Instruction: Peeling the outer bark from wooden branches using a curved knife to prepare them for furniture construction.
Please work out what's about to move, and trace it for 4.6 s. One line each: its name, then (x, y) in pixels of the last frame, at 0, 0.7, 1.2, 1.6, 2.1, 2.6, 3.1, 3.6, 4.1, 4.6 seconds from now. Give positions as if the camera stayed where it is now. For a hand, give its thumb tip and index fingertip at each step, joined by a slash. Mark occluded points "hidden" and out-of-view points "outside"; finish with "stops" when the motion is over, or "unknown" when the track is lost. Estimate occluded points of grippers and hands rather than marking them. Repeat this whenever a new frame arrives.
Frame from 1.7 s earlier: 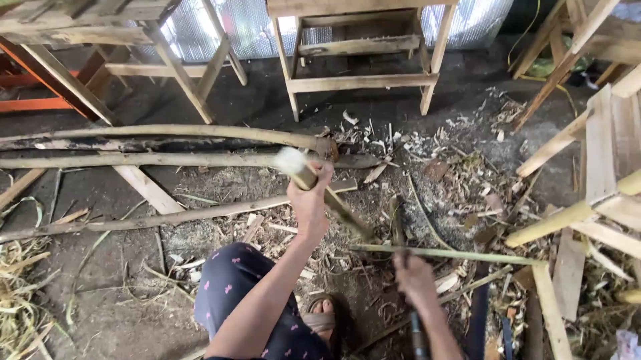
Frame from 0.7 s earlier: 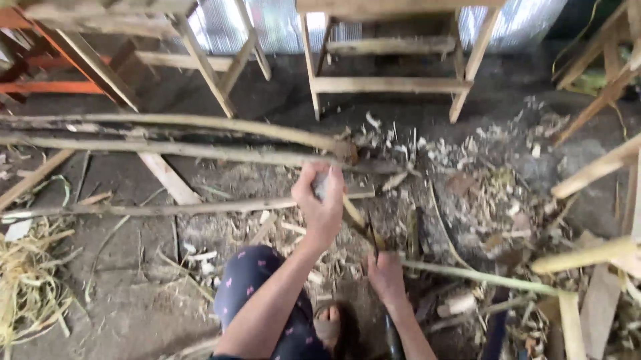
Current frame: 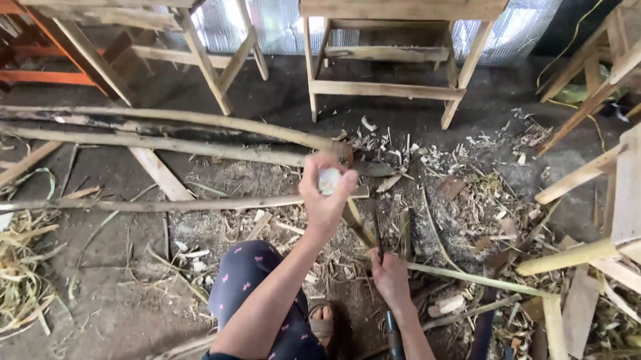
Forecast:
short wooden branch: (346, 204) (346, 203) (349, 202) (357, 204) (375, 195) (407, 207) (413, 218) (418, 219) (424, 230) (413, 212)
curved knife: (382, 260) (385, 253) (378, 248) (384, 250) (447, 261) (437, 250) (437, 254) (441, 252) (448, 258) (437, 250)
left hand: (355, 174)/(337, 159) (351, 164)/(341, 163) (357, 168)/(347, 167) (371, 172)/(359, 170) (372, 163)/(373, 136) (414, 223)/(416, 192) (427, 243)/(424, 198) (434, 246)/(427, 203) (442, 254)/(437, 211) (428, 230)/(411, 194)
right hand: (371, 252)/(368, 257) (370, 243)/(367, 247) (370, 235)/(366, 241) (365, 232)/(367, 239) (433, 254)/(433, 247) (418, 260)/(416, 252) (418, 264)/(415, 238) (424, 265)/(416, 243) (413, 277)/(424, 263) (404, 266)/(418, 231)

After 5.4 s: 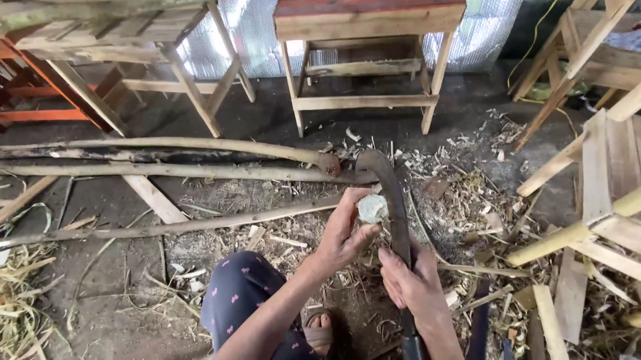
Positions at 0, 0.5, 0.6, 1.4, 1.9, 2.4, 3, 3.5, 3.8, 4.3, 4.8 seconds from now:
short wooden branch: (373, 210) (368, 212) (368, 211) (360, 214) (352, 214) (354, 218) (345, 202) (328, 200) (323, 213) (323, 212) (329, 212)
curved knife: (400, 240) (397, 236) (396, 235) (387, 239) (437, 253) (440, 260) (378, 252) (356, 250) (350, 260) (353, 257) (364, 247)
left hand: (380, 226)/(379, 195) (374, 225)/(369, 190) (373, 222)/(368, 190) (369, 220)/(362, 194) (356, 220)/(356, 192) (362, 221)/(363, 196) (356, 207)/(350, 184) (340, 209)/(332, 187) (334, 212)/(327, 187) (335, 207)/(323, 185) (353, 206)/(337, 193)
right hand: (381, 254)/(379, 243) (380, 257)/(386, 265) (378, 256)/(381, 259) (371, 250)/(371, 245) (424, 253)/(433, 233) (427, 260)/(427, 262) (364, 264)/(355, 261) (353, 261)/(342, 259) (345, 262)/(337, 260) (341, 260)/(334, 256) (358, 253)/(356, 242)

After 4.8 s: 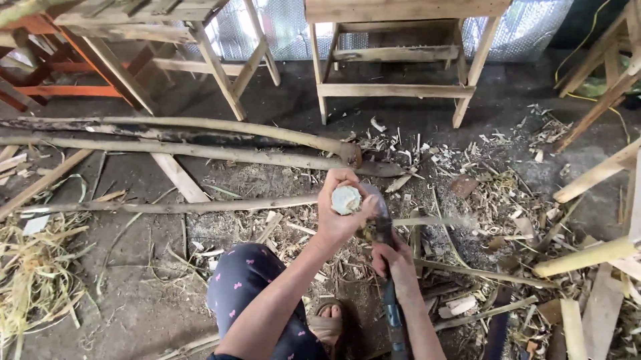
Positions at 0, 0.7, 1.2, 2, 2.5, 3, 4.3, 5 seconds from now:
short wooden branch: (350, 204) (350, 191) (343, 183) (319, 162) (301, 167) (283, 176) (425, 229) (424, 234)
curved knife: (384, 240) (460, 261) (367, 254) (391, 263) (412, 250) (427, 284) (459, 246) (456, 249)
left hand: (375, 200)/(359, 184) (373, 190)/(364, 179) (357, 170)/(344, 155) (327, 141)/(304, 142) (290, 138)/(273, 137) (277, 149)/(255, 136) (436, 248)/(438, 228) (431, 241)/(434, 224)
right hand: (377, 246)/(376, 234) (452, 263)/(450, 255) (360, 252)/(364, 267) (379, 255)/(382, 261) (409, 252)/(407, 254) (430, 282)/(432, 291) (435, 276)/(430, 272) (429, 277)/(427, 258)

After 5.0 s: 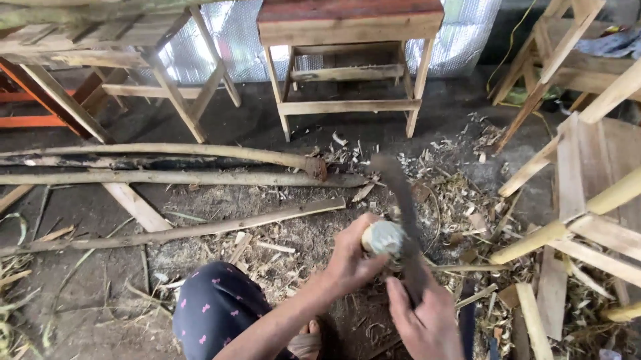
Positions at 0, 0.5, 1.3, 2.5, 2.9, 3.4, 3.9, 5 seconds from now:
short wooden branch: (382, 240) (377, 211) (340, 220) (332, 218) (336, 202) (297, 160) (200, 165) (317, 216)
curved knife: (411, 250) (400, 231) (442, 245) (478, 294) (478, 271) (547, 296) (513, 330) (336, 267)
long thin bark strip: hidden hidden hidden (416, 261) (419, 243) (443, 253) hidden (376, 238)
left hand: (389, 246)/(389, 229) (390, 236)/(392, 212) (339, 200)/(342, 192) (321, 205)/(324, 191) (361, 202)/(334, 180) (309, 150)/(289, 142) (221, 152)/(209, 145) (280, 175)/(280, 171)
right hand: (390, 279)/(387, 262) (386, 253)/(388, 233) (434, 253)/(437, 250) (472, 291)/(470, 275) (464, 274)/(468, 248) (541, 301)/(540, 298) (514, 323)/(525, 306) (327, 262)/(329, 258)

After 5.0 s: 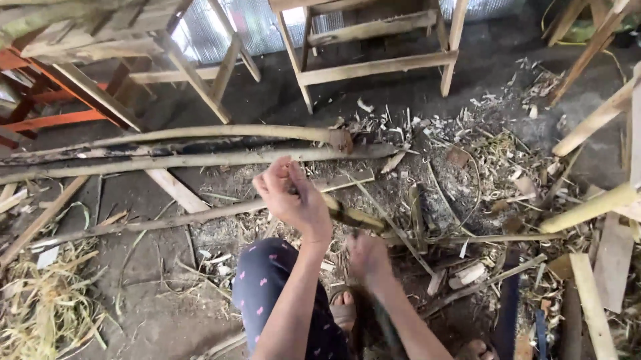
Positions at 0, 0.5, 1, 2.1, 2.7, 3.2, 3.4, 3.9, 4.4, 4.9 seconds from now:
short wooden branch: (335, 209) (330, 214) (342, 217) (342, 222) (338, 214) (347, 224) (356, 228) (359, 228) (343, 225) (348, 226)
curved knife: (363, 255) (358, 258) (366, 259) (337, 262) (360, 246) (385, 244) (383, 242) (380, 250) (459, 257) (375, 271)
left hand: (295, 167)/(295, 163) (303, 174)/(289, 165) (324, 194)/(315, 190) (306, 193)/(310, 195) (311, 199)/(297, 181) (335, 207)/(322, 197) (345, 213)/(334, 203) (353, 212)/(341, 204) (319, 208)/(319, 202) (343, 222)/(343, 204)
right hand: (353, 250)/(355, 246) (358, 268)/(357, 265) (361, 251)/(365, 262) (331, 267)/(330, 277) (350, 259)/(356, 274) (368, 259)/(365, 222) (384, 253)/(367, 228) (385, 253)/(369, 226) (452, 248)/(450, 237) (371, 262)/(360, 218)

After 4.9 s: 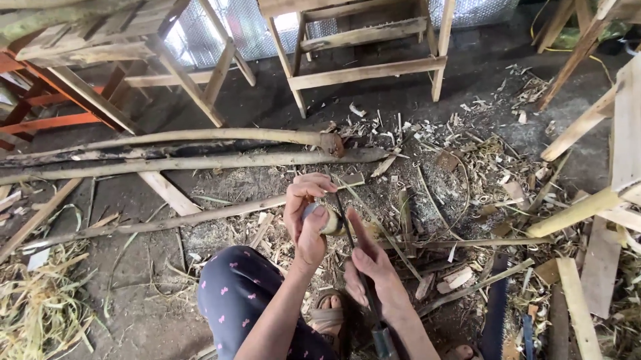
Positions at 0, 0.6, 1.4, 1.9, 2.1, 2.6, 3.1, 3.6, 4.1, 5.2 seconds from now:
short wooden branch: (330, 220) (324, 204) (289, 228) (278, 226) (290, 219) (300, 216) (314, 210) (371, 211) (324, 215) (288, 210)
curved knife: (361, 265) (422, 281) (410, 256) (385, 262) (416, 252) (433, 253) (460, 277) (439, 284) (431, 316) (431, 316)
left hand: (325, 216)/(325, 197) (337, 204)/(318, 181) (231, 235)/(262, 220) (191, 224)/(221, 215) (201, 211)/(228, 208) (207, 198)/(227, 199) (175, 205)/(198, 203) (206, 192)/(233, 194) (159, 224)/(197, 197) (168, 230)/(206, 204)
right hand: (355, 256)/(347, 212) (418, 242)/(405, 243) (405, 256)/(396, 254) (397, 257)/(384, 260) (408, 249)/(408, 264) (429, 245)/(427, 257) (467, 248)/(465, 263) (433, 269)/(437, 256) (549, 264)/(614, 235) (460, 266)/(445, 250)

